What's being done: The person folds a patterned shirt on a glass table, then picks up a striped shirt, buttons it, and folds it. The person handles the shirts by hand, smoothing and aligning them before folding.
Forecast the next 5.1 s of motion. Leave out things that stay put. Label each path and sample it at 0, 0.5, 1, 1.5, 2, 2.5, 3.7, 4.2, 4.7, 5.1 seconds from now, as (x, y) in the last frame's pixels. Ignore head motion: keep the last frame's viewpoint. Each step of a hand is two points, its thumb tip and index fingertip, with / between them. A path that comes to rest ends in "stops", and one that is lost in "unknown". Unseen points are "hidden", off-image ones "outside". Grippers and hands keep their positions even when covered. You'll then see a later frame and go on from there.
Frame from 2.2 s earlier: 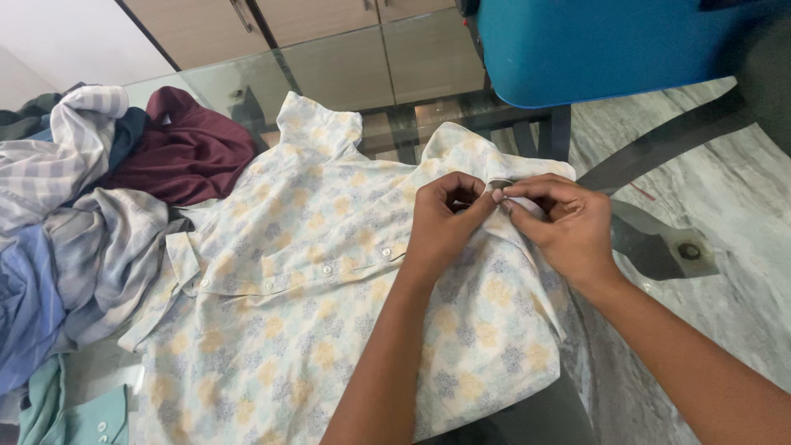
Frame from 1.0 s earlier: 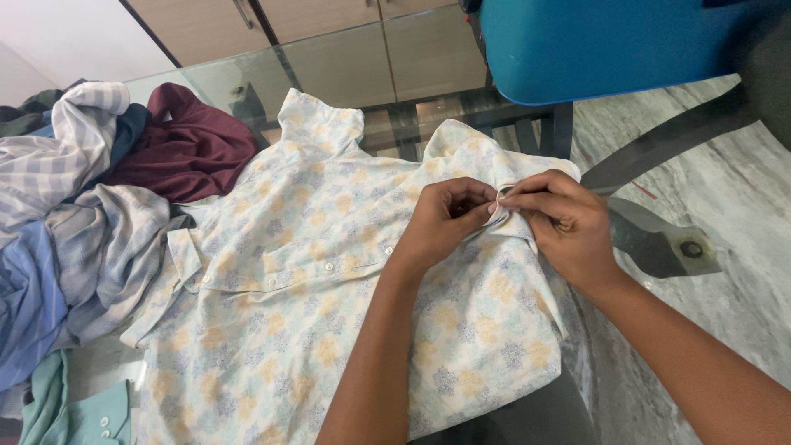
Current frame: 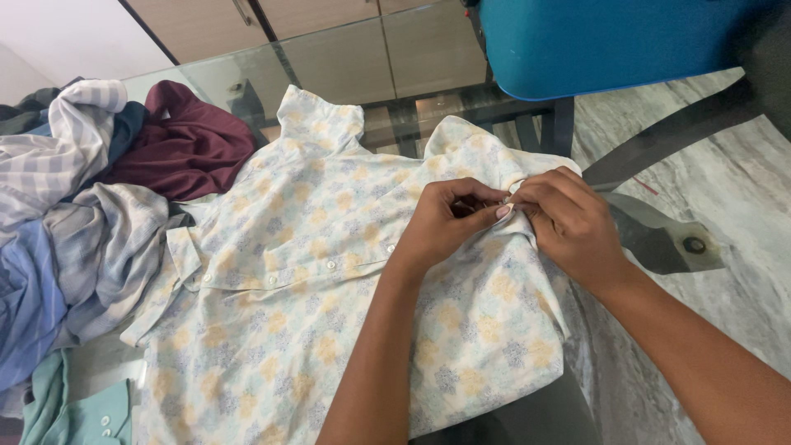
pale floral patterned shirt: (366, 283) (365, 282) (364, 281) (363, 280) (361, 281) (329, 273) (315, 266) (352, 266) (376, 276) (387, 267)
left hand: (505, 212)/(505, 203) (505, 207)/(508, 199) (500, 208)/(502, 194) (500, 199)/(497, 201) (466, 184)/(461, 179) (370, 164)/(378, 163) (358, 147)/(365, 156) (460, 170)/(462, 175) (347, 208)/(363, 196) (241, 223)/(216, 205)
right hand: (520, 202)/(519, 199) (520, 204)/(521, 203) (520, 201)/(520, 193) (502, 216)/(499, 183) (543, 175)/(558, 173) (526, 185)/(529, 168) (476, 246)/(496, 238) (655, 247)/(666, 257) (501, 188)/(506, 181) (371, 130)/(401, 113)

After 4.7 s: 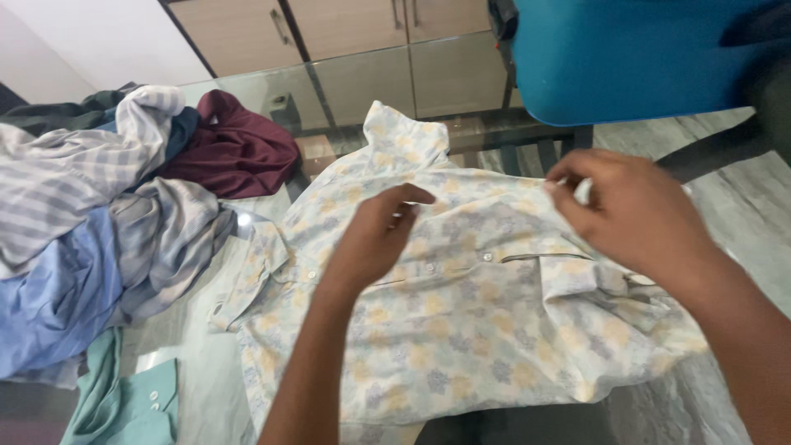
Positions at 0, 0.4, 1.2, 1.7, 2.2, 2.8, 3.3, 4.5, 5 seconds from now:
pale floral patterned shirt: (433, 278) (434, 274) (434, 263) (411, 201) (397, 203) (400, 195) (393, 208) (405, 211) (398, 211)
left hand: (412, 211)/(427, 202) (298, 226)/(277, 208) (276, 214)/(264, 210) (286, 237)/(234, 204) (236, 236)/(223, 211) (458, 238)/(459, 224) (466, 197)/(461, 177) (455, 189)/(454, 171) (449, 197)/(445, 173)
right hand: (561, 198)/(562, 193) (424, 144)/(451, 129) (398, 129)/(409, 133) (360, 97)/(365, 65) (433, 203)/(427, 175) (545, 239)/(563, 214) (558, 225)/(567, 220) (625, 224)/(617, 241) (574, 273)/(597, 272)

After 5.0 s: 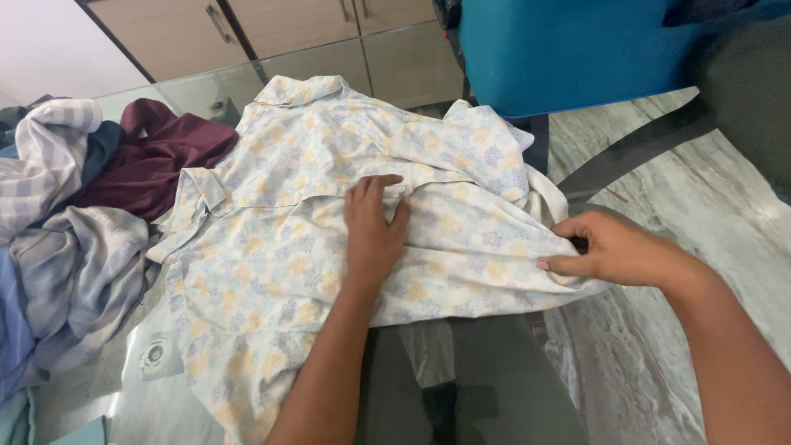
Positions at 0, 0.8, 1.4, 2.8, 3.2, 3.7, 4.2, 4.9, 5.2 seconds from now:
pale floral patterned shirt: (352, 220) (418, 289) (417, 283) (410, 281) (383, 286) (379, 283) (377, 280) (388, 283) (394, 282)
left hand: (404, 201)/(398, 177) (297, 238)/(293, 219) (203, 303)/(189, 292) (477, 124)/(479, 114) (509, 174)/(509, 161) (443, 157)/(451, 152) (447, 151)/(455, 149) (498, 171)/(494, 135) (507, 173)/(495, 131)
right hand: (535, 271)/(558, 268) (541, 229)/(540, 226) (592, 164)/(575, 170) (538, 281)/(502, 241) (554, 247)/(516, 224) (583, 199)/(591, 191) (517, 267)/(514, 239) (621, 163)/(553, 187) (712, 136)/(672, 186)

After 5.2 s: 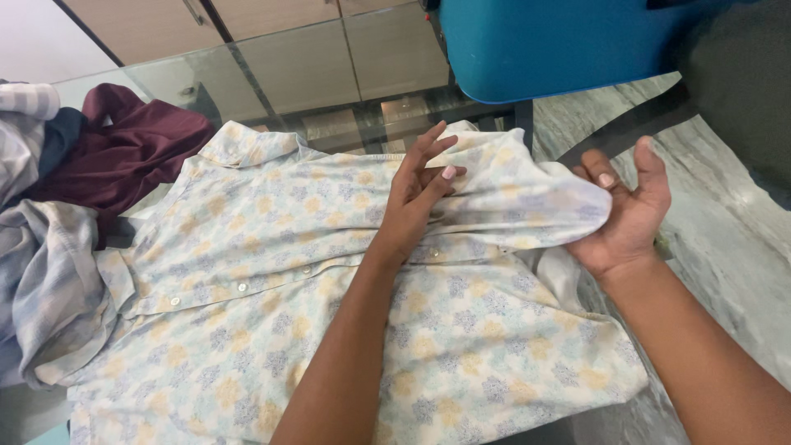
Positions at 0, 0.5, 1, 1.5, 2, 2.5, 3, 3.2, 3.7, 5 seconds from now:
pale floral patterned shirt: (336, 287) (337, 281) (330, 287) (336, 283) (338, 283) (346, 283) (340, 279) (342, 280) (330, 258) (324, 261)
left hand: (452, 172)/(442, 127) (458, 181)/(458, 151) (445, 178)/(451, 173) (438, 175)/(435, 174) (436, 177)/(437, 167) (450, 190)/(438, 166) (469, 214)/(454, 167) (479, 236)/(470, 183) (443, 187)/(444, 151) (419, 168)/(416, 148)
right hand: (650, 136)/(612, 186) (541, 116)/(535, 138) (448, 116)/(463, 111) (483, 118)/(493, 134) (497, 153)/(497, 157) (529, 133)/(552, 108) (551, 130)/(562, 108) (530, 176)/(538, 170) (473, 253)/(492, 235) (524, 284)/(493, 251)

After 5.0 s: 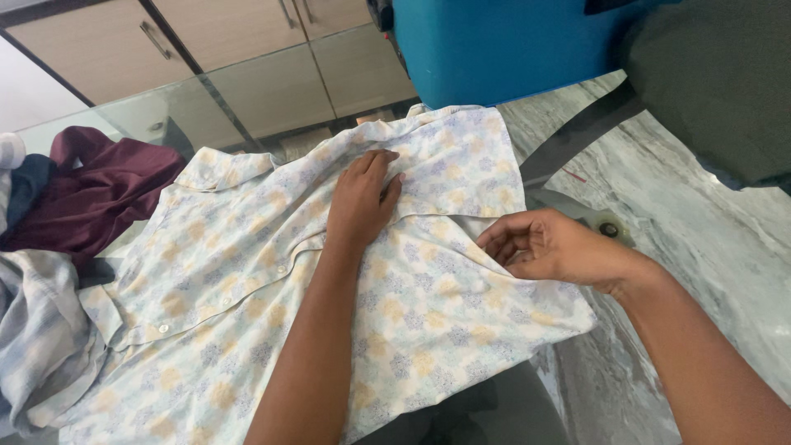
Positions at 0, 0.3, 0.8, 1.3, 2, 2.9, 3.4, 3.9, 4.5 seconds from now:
pale floral patterned shirt: (315, 278) (310, 278) (318, 277) (353, 287) (382, 280) (378, 271) (391, 262) (389, 260) (376, 257)
left hand: (399, 178)/(394, 159) (398, 178)/(392, 159) (430, 192)/(430, 180) (427, 236)/(426, 205) (205, 272)/(194, 250) (205, 268)/(195, 243) (224, 178)/(220, 166) (223, 161)/(186, 117) (189, 141)/(194, 129)
right hand: (512, 279)/(478, 250) (549, 198)/(561, 183) (530, 240)/(525, 217) (584, 263)/(566, 229) (300, 227)/(289, 213) (295, 122)/(310, 109) (277, 108)/(300, 85) (296, 116)/(295, 96) (276, 155)/(286, 147)

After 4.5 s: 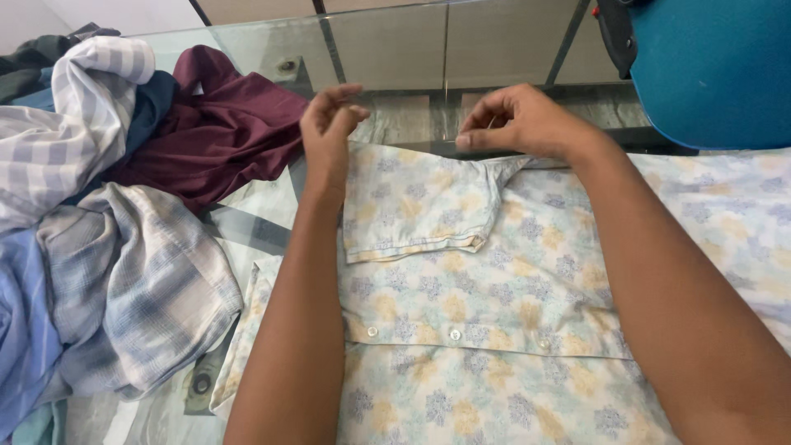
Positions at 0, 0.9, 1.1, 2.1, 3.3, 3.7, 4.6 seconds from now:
pale floral patterned shirt: (562, 328) (517, 264) (527, 265) (576, 340) (581, 349) (584, 333) (573, 315)
left hand: (354, 106)/(360, 89) (350, 86)/(342, 53) (324, 143)/(324, 116) outside/(219, 442) (346, 444)/(306, 356) (397, 409)/(420, 389) (349, 386)/(329, 312)
right hand: (460, 152)/(465, 141) (481, 100)/(485, 84) (430, 150)/(436, 133) (346, 370)/(333, 313) (417, 276)/(398, 259) (421, 276)/(401, 271) (760, 397)/(741, 331)

